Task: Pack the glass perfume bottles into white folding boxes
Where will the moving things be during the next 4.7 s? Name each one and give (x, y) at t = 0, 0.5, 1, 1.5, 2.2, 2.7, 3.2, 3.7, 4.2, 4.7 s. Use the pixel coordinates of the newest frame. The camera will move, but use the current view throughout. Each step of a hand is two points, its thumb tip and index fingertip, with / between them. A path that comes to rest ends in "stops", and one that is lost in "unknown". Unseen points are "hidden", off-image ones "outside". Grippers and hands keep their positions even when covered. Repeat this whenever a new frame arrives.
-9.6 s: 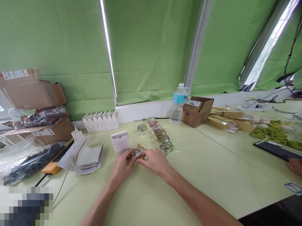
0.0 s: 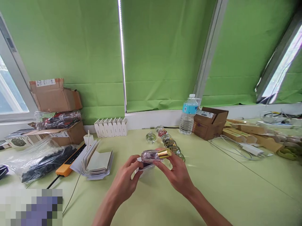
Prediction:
round glass perfume bottle: (150, 156) (145, 162) (148, 163) (150, 167) (148, 168) (147, 168) hidden hidden hidden hidden
gold bottle cap: (164, 154) (157, 162) (153, 157) (156, 164) (152, 166) (151, 165) (150, 165) (150, 164) hidden hidden
left hand: (140, 170)/(144, 171) (141, 168)/(141, 160) (142, 171)/(143, 160) (147, 172)/(148, 164) (147, 172)/(149, 164) (146, 173)/(149, 164) (145, 174)/(149, 165) (145, 169)/(145, 163) (143, 167)/(141, 162) (144, 169)/(146, 163)
right hand: (156, 162)/(156, 153) (154, 167)/(151, 157) (153, 168)/(150, 159) (153, 170)/(149, 162) (152, 169)/(147, 164) (152, 170)/(148, 168) (151, 171)/(147, 172) (157, 166)/(152, 164) (158, 165)/(151, 163) (157, 165)/(153, 155)

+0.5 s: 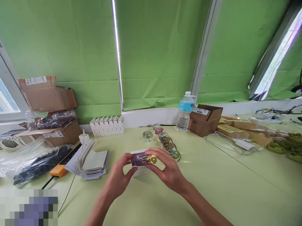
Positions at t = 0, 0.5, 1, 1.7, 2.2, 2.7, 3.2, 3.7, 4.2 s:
round glass perfume bottle: (140, 160) (143, 161) (145, 165) (144, 166) (143, 166) hidden hidden hidden hidden
gold bottle cap: (152, 159) (148, 155) (152, 162) (148, 164) (147, 163) (146, 163) (145, 162) hidden hidden
left hand: (137, 167)/(137, 158) (138, 169)/(139, 158) (143, 170)/(144, 162) (143, 170)/(145, 162) (142, 171)/(145, 163) (141, 172)/(144, 163) (141, 167)/(141, 161) (139, 165)/(137, 160) (140, 167)/(142, 161)
right hand: (149, 165)/(146, 155) (149, 166)/(145, 157) (148, 168)/(145, 160) (147, 167)/(142, 162) (147, 168)/(143, 166) (147, 169)/(142, 170) (153, 164)/(147, 162) (154, 163)/(147, 161) (153, 163)/(149, 152)

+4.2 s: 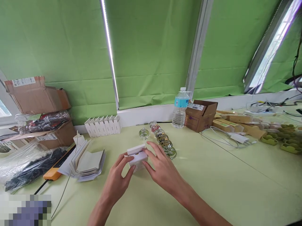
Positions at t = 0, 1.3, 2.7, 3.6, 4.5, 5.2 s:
left hand: (134, 167)/(136, 160) (131, 163)/(130, 156) (131, 161)/(128, 153) (133, 165)/(136, 157) (131, 163)/(134, 158) (133, 165)/(135, 158)
right hand: (147, 161)/(143, 151) (147, 162)/(146, 161) (147, 166)/(139, 154) (148, 158)/(143, 152) (147, 158)/(142, 153) (146, 160)/(141, 156)

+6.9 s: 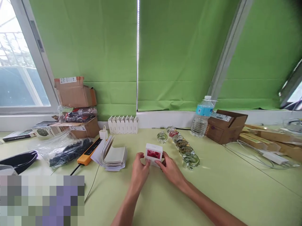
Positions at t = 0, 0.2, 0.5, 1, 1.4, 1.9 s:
white folding box with red picture: (153, 154) (149, 147) (146, 137) (144, 129) (143, 125) (142, 124)
left hand: (149, 160)/(145, 155) (145, 158)/(142, 153) (144, 157)/(144, 153) stops
right hand: (158, 160)/(157, 153) (152, 151)/(153, 145) (148, 141)/(149, 137) (145, 132)/(148, 130) (143, 129)/(145, 128) (143, 130)/(145, 129)

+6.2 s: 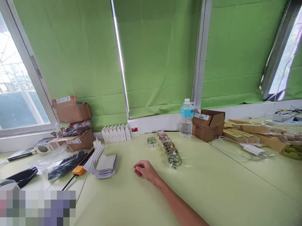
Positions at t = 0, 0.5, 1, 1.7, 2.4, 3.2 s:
white folding box: (128, 132) (128, 132) (128, 132) (131, 139) (135, 150) (144, 164)
right hand: (136, 169)/(135, 169) (136, 168)/(134, 169) (134, 161)/(133, 162) unknown

